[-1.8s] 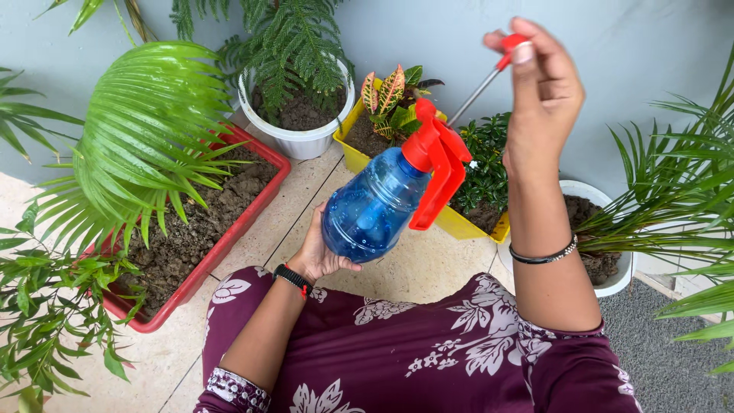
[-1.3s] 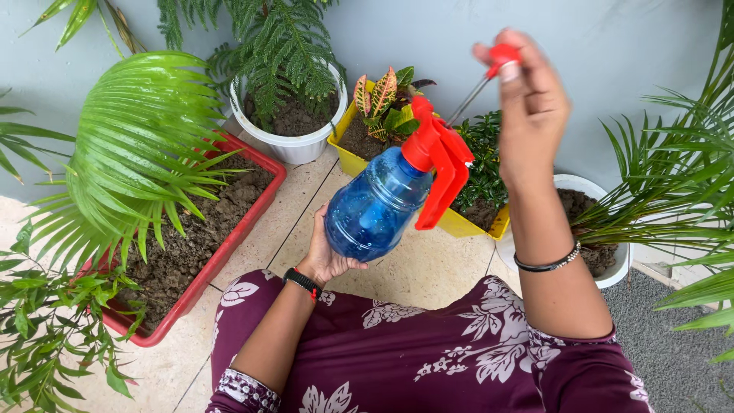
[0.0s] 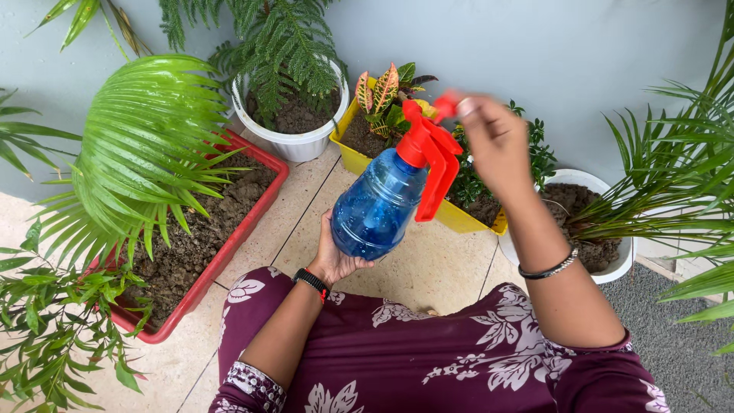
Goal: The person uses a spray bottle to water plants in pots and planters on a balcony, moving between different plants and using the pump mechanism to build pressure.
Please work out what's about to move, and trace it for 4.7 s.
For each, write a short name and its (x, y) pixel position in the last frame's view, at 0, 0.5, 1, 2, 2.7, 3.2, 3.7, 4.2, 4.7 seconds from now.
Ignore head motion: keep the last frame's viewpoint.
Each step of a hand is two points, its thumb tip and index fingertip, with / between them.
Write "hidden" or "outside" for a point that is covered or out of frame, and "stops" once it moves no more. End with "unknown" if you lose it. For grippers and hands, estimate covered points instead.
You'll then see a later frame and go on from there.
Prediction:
blue spray bottle with red pump head: (392, 190) (402, 185) (439, 193) (430, 180) (523, 209) (531, 218) (527, 210) (512, 168) (366, 109)
left hand: (328, 205)/(375, 215) (341, 205)/(388, 216) (378, 219)/(402, 229) (381, 220)/(380, 208) (444, 246)/(450, 232) (451, 247)/(458, 236) (440, 236)/(451, 225) (412, 210)/(431, 201) (299, 195)/(338, 186)
right hand: (464, 107)/(456, 88) (455, 168)/(477, 118) (476, 165)/(500, 143) (459, 163)/(479, 130) (575, 186)/(596, 173) (585, 194)/(606, 186) (580, 189)/(602, 180) (571, 146)/(604, 123) (420, 16)/outside

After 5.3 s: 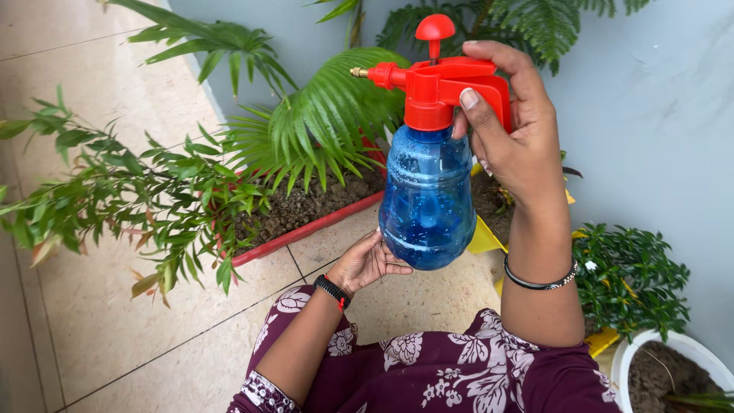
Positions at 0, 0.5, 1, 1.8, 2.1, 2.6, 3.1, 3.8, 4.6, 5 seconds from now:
blue spray bottle with red pump head: (428, 164) (383, 163) (390, 163) (405, 164) (422, 169) (452, 150) (496, 101) hidden hidden hidden
left hand: (379, 226)/(404, 231) (353, 227)/(378, 226) (360, 223)/(387, 226) (370, 220)/(393, 225) (382, 223)/(405, 228) (384, 217)/(407, 216) (387, 179)/(425, 177) unknown
right hand: (464, 93)/(469, 49) (383, 102)/(386, 71) (394, 101)/(399, 74) (416, 98)/(432, 88) (434, 106)/(451, 94) (502, 99)/(522, 86) (625, 39)/(664, 8) unknown

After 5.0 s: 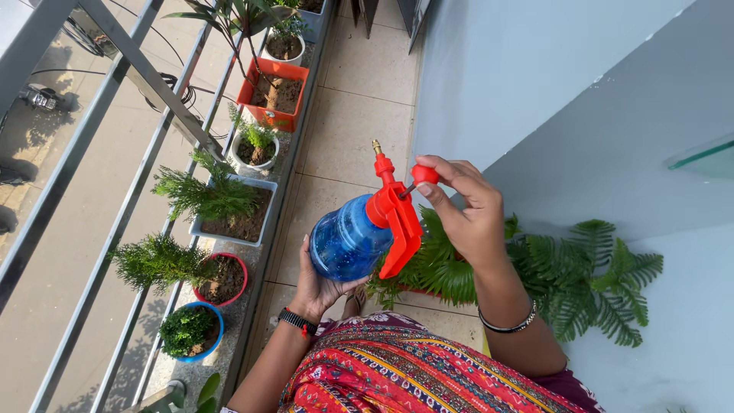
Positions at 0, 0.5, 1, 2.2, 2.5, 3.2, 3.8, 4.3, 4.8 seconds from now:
blue spray bottle with red pump head: (361, 229) (370, 109) outside outside outside outside stops
left hand: (303, 234)/(348, 231) (314, 137)/(352, 142) (316, 21)/(352, 37) outside outside outside outside outside outside
right hand: (418, 181)/(424, 155) (430, 12)/outside outside outside outside outside stops

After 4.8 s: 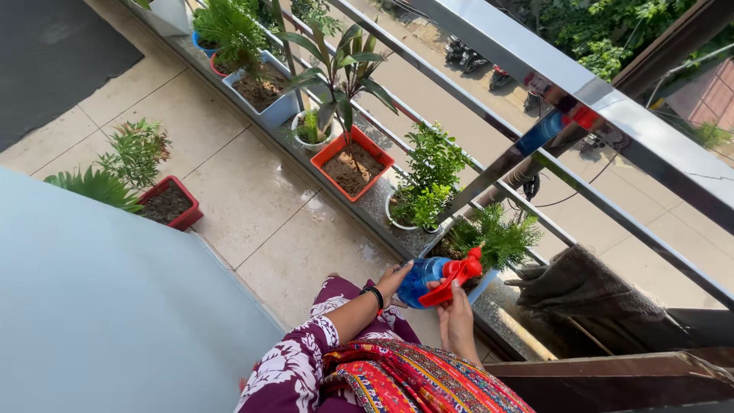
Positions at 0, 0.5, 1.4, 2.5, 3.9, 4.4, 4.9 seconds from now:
blue spray bottle with red pump head: (435, 280) (401, 254) (398, 221) (426, 255) (472, 301) (487, 317) (481, 324)
left hand: (411, 262)/(399, 266) (378, 242)/(372, 252) (379, 218)/(376, 234) (400, 251)/(410, 263) (437, 283)/(444, 302) (459, 299)/(467, 319) (454, 306)/(465, 326)
right hand: (459, 284)/(443, 281) (418, 250)/(404, 252) (422, 203)/(407, 211) (450, 239)/(435, 248) (505, 309)/(489, 315) (523, 321)/(505, 327) (515, 328)/(500, 335)

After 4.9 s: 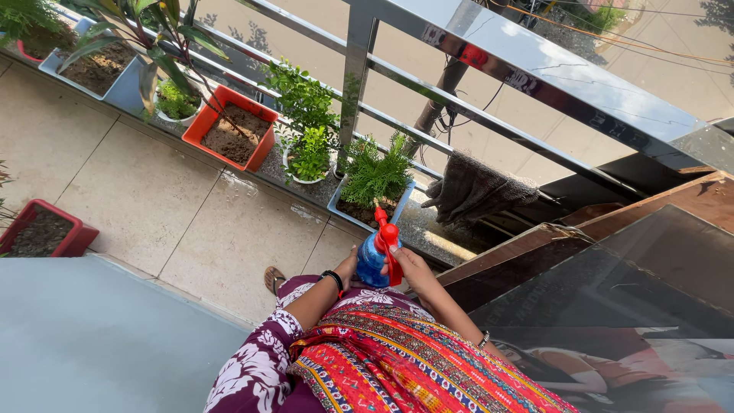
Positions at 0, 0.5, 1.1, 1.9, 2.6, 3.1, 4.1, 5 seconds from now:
blue spray bottle with red pump head: (377, 254) (388, 250) (384, 239) (387, 241) (372, 248) (383, 249) (252, 207) (139, 87)
left hand: (357, 244)/(375, 259) (367, 243)/(379, 260) (356, 236)/(370, 249) (360, 239)/(371, 254) (349, 243)/(367, 257) (360, 244)/(374, 258) (235, 215)/(257, 221) (126, 104)/(159, 113)
right hand: (396, 248)/(387, 260) (410, 241)/(398, 254) (412, 235)/(398, 245) (414, 229)/(400, 241) (391, 236)/(382, 250) (410, 234)/(397, 248) (251, 192)/(244, 210) (123, 41)/(121, 67)

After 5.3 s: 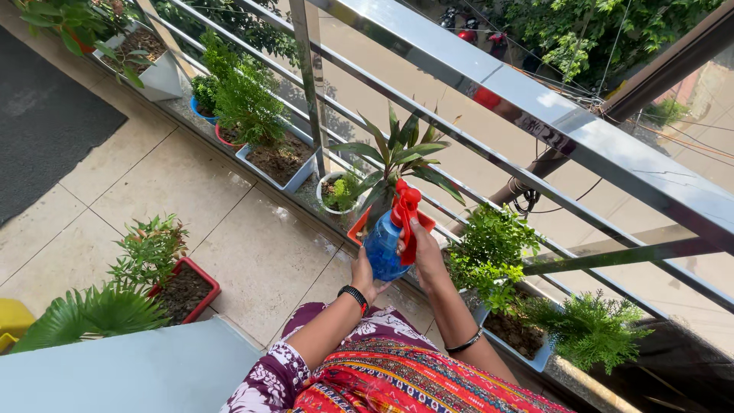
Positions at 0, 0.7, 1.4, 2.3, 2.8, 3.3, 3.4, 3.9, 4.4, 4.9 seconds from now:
blue spray bottle with red pump head: (391, 236) (395, 231) (393, 246) (384, 266) (393, 259) (394, 245) (393, 243) (388, 240) (388, 239) (396, 244)
left hand: (362, 246)/(377, 249) (365, 238)/(382, 245) (364, 247)/(386, 255) (359, 269)/(386, 276) (365, 261)/(384, 267) (364, 248)/(380, 253) (365, 249)/(383, 252) (360, 245)/(381, 248) (359, 247)/(378, 248) (361, 249)/(373, 252)
right hand: (416, 220)/(401, 236) (420, 219)/(404, 232) (416, 232)/(402, 246) (396, 255)/(386, 270) (418, 251)/(402, 267) (419, 241)/(403, 257) (418, 239)/(404, 255) (408, 240)/(396, 256) (409, 238)/(396, 254) (431, 231)/(411, 248)

